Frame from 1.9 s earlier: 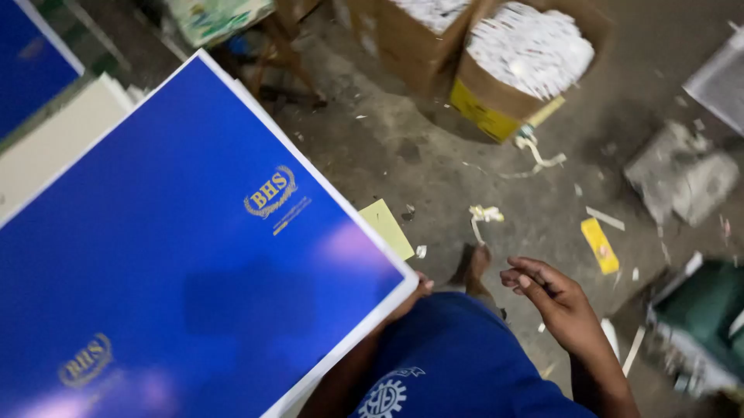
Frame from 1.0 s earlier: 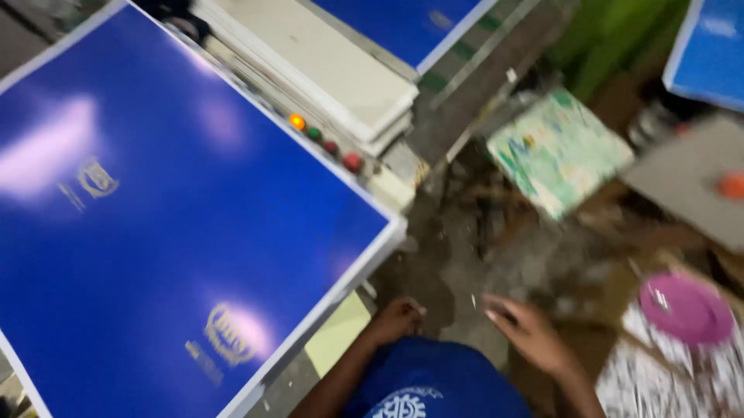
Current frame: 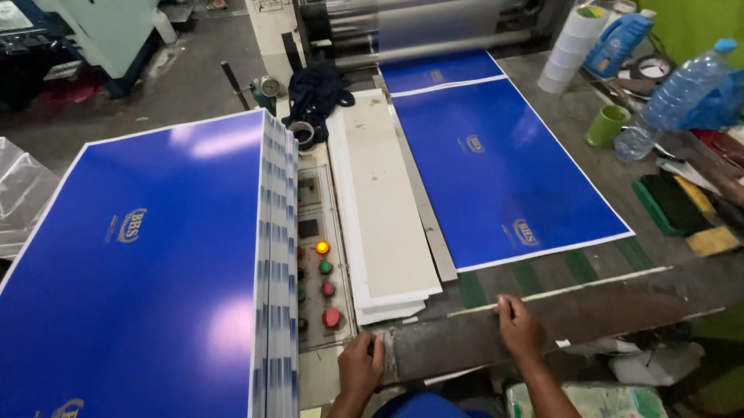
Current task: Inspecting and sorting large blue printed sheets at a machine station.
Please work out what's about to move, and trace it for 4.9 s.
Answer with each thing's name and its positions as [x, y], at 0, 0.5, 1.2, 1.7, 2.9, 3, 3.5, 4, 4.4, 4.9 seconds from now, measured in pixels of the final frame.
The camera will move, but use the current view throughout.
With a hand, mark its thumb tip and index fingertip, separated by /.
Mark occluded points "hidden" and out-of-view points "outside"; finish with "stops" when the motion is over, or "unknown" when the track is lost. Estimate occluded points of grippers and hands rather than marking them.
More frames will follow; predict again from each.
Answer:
left hand: [379, 336]/[371, 344] [382, 330]/[374, 342] [381, 335]/[374, 347] [353, 326]/[345, 331] [348, 303]/[320, 304] [350, 294]/[324, 305] [363, 286]/[346, 282] [359, 263]/[331, 259] [358, 255]/[345, 247] [348, 304]/[326, 317]
right hand: [500, 298]/[498, 295] [503, 301]/[504, 300] [498, 304]/[501, 304] [505, 309]/[503, 307] [534, 312]/[528, 307] [534, 312]/[528, 307] [532, 309]/[526, 304] [532, 306]/[527, 303] [533, 314]/[526, 312] [537, 310]/[531, 307]

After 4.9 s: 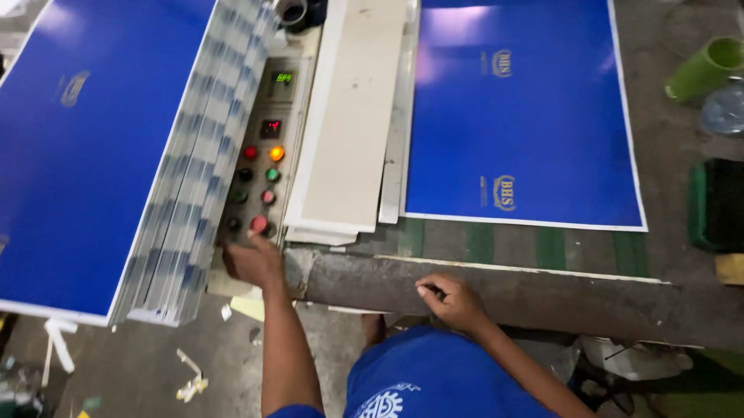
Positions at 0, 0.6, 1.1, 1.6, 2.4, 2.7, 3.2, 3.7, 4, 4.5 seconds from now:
blue BHS printed sheet: [517, 107] [517, 107] [517, 107] [517, 107] [520, 81] [525, 51] stops
blue BHS printed sheet: [81, 145] [81, 145] [81, 145] [81, 145] [81, 145] [81, 145] [74, 155] [146, 167] [251, 201] [408, 166]
left hand: [250, 232]/[225, 240] [260, 232]/[219, 238] [264, 237]/[225, 237] [260, 235]/[221, 239] [201, 266]/[185, 257] [133, 282]/[54, 293] [91, 301]/[82, 306] [279, 229]/[275, 231] [441, 237]/[431, 238] [273, 217]/[260, 206]
right hand: [422, 290]/[421, 285] [422, 299]/[422, 295] [423, 303]/[423, 298] [424, 302]/[423, 298] [511, 193]/[540, 170] [506, 191]/[542, 164] [480, 251]/[496, 216] [419, 274]/[409, 247] [412, 277]/[406, 261] [537, 260]/[538, 258]

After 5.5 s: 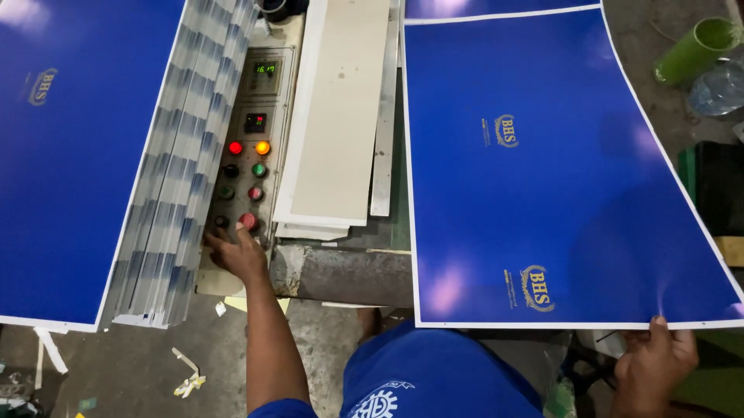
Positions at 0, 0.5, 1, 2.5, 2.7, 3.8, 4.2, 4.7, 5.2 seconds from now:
blue BHS printed sheet: [546, 174] [549, 175] [554, 174] [565, 62] [565, 62] [565, 62] [565, 62] [565, 62] hidden
blue BHS printed sheet: [64, 145] [64, 145] [64, 145] hidden [65, 149] [478, 149] [503, 159] [541, 165] [542, 163]
left hand: [239, 224]/[204, 230] [243, 222]/[206, 230] [248, 243]/[241, 234] unknown
right hand: [655, 318]/[658, 307] [650, 316]/[653, 303] [646, 315]/[648, 302] [543, 244]/[545, 228] [483, 238]/[479, 221] [572, 265]/[573, 261] [604, 286]/[604, 265] [629, 308]/[629, 300] [625, 304]/[626, 296]

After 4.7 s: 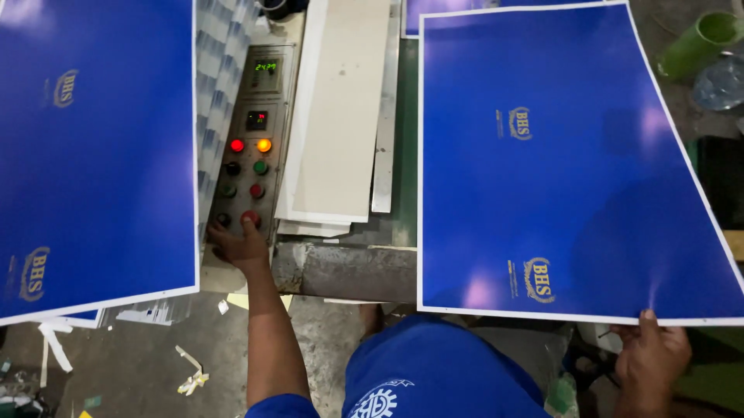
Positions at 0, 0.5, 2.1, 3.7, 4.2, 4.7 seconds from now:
blue BHS printed sheet: [558, 168] [559, 167] outside stops
blue BHS printed sheet: hidden hidden [273, 202] [576, 171] [539, 162] [528, 105]
blue BHS printed sheet: [87, 151] [87, 151] [264, 196] hidden hidden [231, 165]
left hand: [248, 218]/[207, 222] [239, 258]/[232, 258] [445, 248]/[418, 254] unknown
right hand: [646, 312]/[646, 304] [643, 308]/[644, 300] [425, 302]/[422, 260] [673, 308]/[690, 296] [618, 289]/[626, 284] [606, 228]/[598, 230]

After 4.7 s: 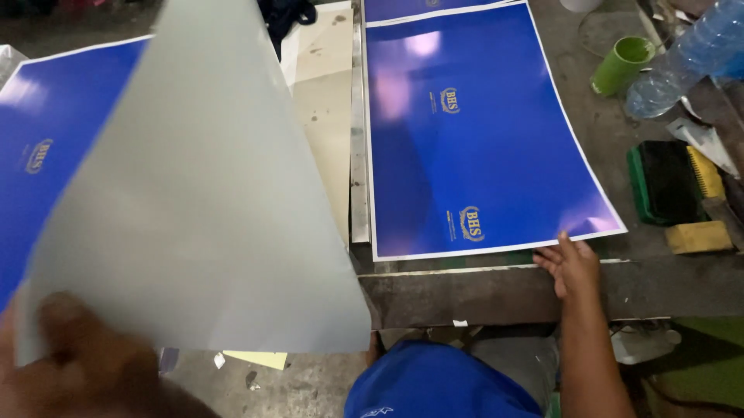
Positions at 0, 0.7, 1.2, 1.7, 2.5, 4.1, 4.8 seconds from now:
blue BHS printed sheet: [477, 134] [453, 3] [453, 3] [453, 3] [453, 3] [453, 3] hidden
blue BHS printed sheet: [198, 209] [400, 169] [454, 204] [512, 190] [523, 189] [418, 41] [418, 41]
blue BHS printed sheet: [46, 139] [46, 139] [46, 139] [46, 139] [47, 177] [225, 227] hidden
left hand: [86, 376]/[82, 355] [545, 188]/[536, 153] [291, 237]/[293, 239] [107, 342]/[63, 356] [99, 279]/[94, 287] [443, 246]/[435, 233] [107, 309]/[67, 327]
right hand: [562, 232]/[557, 236] [492, 266]/[501, 238] [545, 290]/[542, 282] [599, 295]/[602, 286] [592, 303]/[591, 296] [424, 297]/[419, 282] unknown

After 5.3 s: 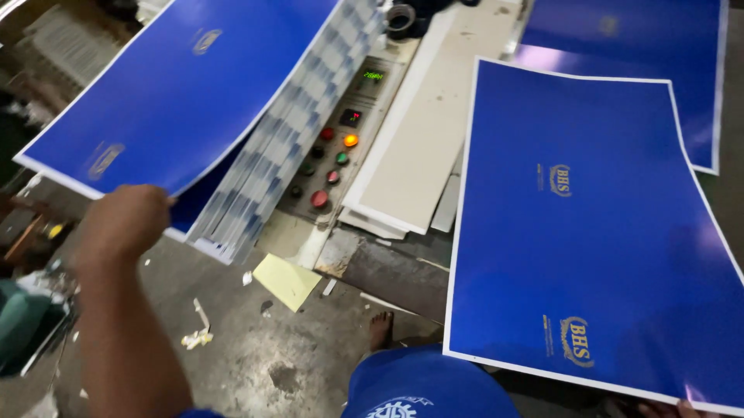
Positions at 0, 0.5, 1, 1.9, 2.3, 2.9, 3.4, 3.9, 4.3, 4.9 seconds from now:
blue BHS printed sheet: hidden [624, 259] [651, 247] [620, 160] stops
blue BHS printed sheet: [180, 93] [234, 115] [312, 146] [392, 175] [475, 207] [561, 214] [593, 228] [640, 243] [638, 251] [606, 227]
blue BHS printed sheet: hidden [163, 122] [163, 122] [163, 122] [163, 122] [163, 122] [179, 121] [235, 112] [232, 84] [281, 142]

